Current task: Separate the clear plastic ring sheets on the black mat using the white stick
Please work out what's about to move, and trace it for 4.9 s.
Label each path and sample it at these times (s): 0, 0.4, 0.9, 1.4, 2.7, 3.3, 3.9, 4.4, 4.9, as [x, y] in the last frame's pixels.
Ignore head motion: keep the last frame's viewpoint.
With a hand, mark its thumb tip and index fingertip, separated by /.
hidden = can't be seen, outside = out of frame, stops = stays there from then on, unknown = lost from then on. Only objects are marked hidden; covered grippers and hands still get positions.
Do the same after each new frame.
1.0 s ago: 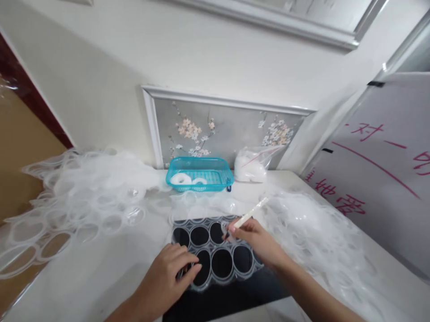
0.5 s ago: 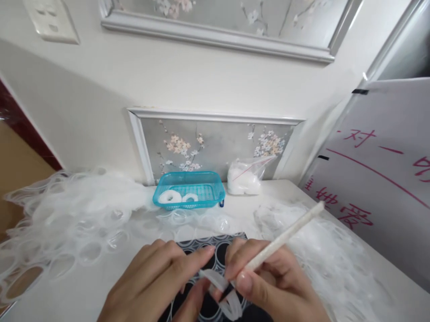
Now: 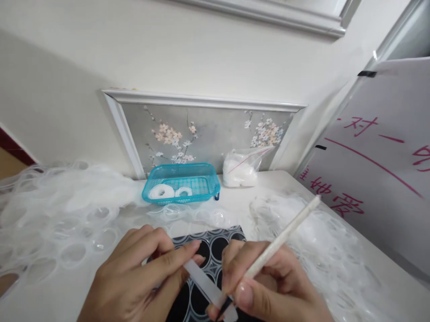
white stick with dark tip: [274, 249] [275, 250] [254, 251] [240, 259] [235, 268] [238, 277] [237, 284] [237, 282] [231, 281]
small bunch of translucent rings: [208, 287] [205, 283] [195, 277] [197, 294] [194, 298] [185, 306] [188, 300] stops
left hand: [182, 255]/[202, 244] [180, 246]/[197, 244] [181, 249]/[199, 242] [187, 263]/[207, 258] [193, 270]/[207, 262] [187, 266]/[200, 262] [184, 255]/[197, 254] [186, 259]/[200, 256] [189, 261]/[202, 256]
right hand: [237, 297]/[228, 296] [245, 297]/[240, 300] [223, 308]/[211, 308] [208, 312]/outside outside outside outside outside outside

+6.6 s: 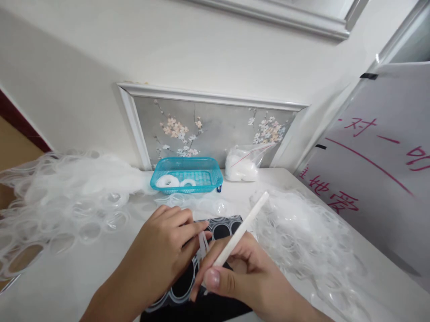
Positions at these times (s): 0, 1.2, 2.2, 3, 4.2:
white stick with dark tip: [236, 238] [242, 220] [264, 276] [288, 289] [272, 285]
small bunch of translucent rings: [202, 248] [203, 258] outside [210, 317] [211, 286]
left hand: [204, 230]/[211, 228] [216, 281]/[204, 281] outside outside/[212, 304] [198, 248]/[182, 264]
right hand: [203, 281]/[189, 292] [212, 240]/[207, 240] [255, 290]/[249, 312] [287, 309]/outside outside

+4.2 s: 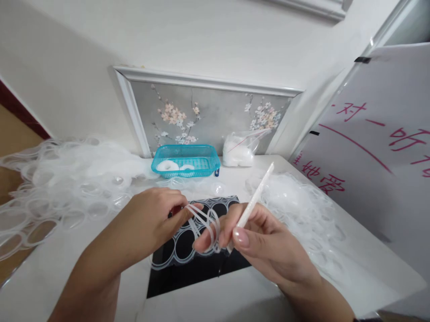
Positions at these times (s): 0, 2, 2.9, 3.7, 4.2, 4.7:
white stick with dark tip: [251, 205] [243, 210] [266, 195] [256, 199] [258, 214] [264, 214]
small bunch of translucent rings: [207, 225] [205, 234] [234, 214] [229, 238] [211, 207] [211, 197]
left hand: [196, 207]/[183, 222] [207, 235]/[207, 225] [241, 238]/[222, 244] [237, 296]/[221, 275] [212, 217]/[222, 197] [223, 203]/[216, 170]
right hand: [234, 234]/[223, 245] [220, 242]/[212, 252] [250, 203]/[243, 214] [237, 214]/[227, 222] [219, 263]/[206, 266] [223, 258]/[213, 261]

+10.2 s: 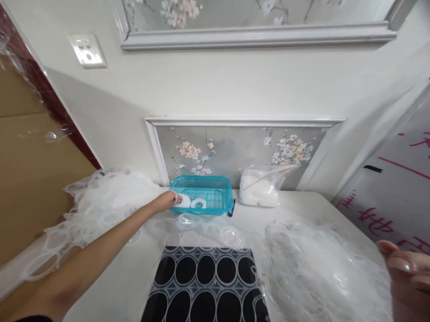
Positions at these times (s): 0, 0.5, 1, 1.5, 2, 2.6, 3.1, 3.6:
white stick with dark tip: hidden hidden [329, 252] [234, 234] [237, 227] [253, 226] [256, 226] [278, 239]
small bunch of translucent rings: [177, 198] [180, 200] [177, 203] [184, 228] [170, 233] [179, 199] [180, 201] [181, 203]
left hand: [184, 199]/[185, 196] [186, 198]/[186, 196] [180, 203]/[181, 206] [191, 233]/[191, 236] [179, 226]/[188, 207] [185, 199]/[183, 198] unknown

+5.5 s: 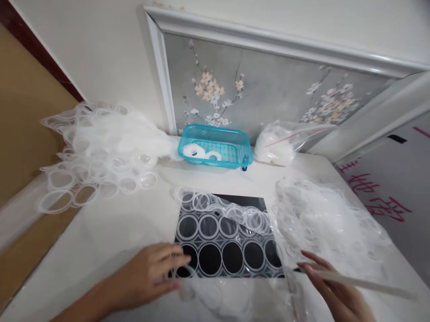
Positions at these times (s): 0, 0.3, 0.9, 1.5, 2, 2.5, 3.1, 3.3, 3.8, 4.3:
white stick with dark tip: hidden [273, 222] [289, 173] [210, 213] [211, 223] [244, 203] [235, 248] [289, 200] [258, 224] [322, 201]
clear plastic ring sheet: [227, 246] [225, 245] [226, 233] stops
left hand: [179, 278]/[189, 257] [188, 202]/[188, 203] [185, 177]/[184, 180] [186, 242]/[188, 213] [192, 243]/[190, 210] [196, 248]/[191, 201] [213, 246]/[212, 207] [213, 249]/[213, 205] [234, 238]/[230, 202] [235, 240]/[231, 198]

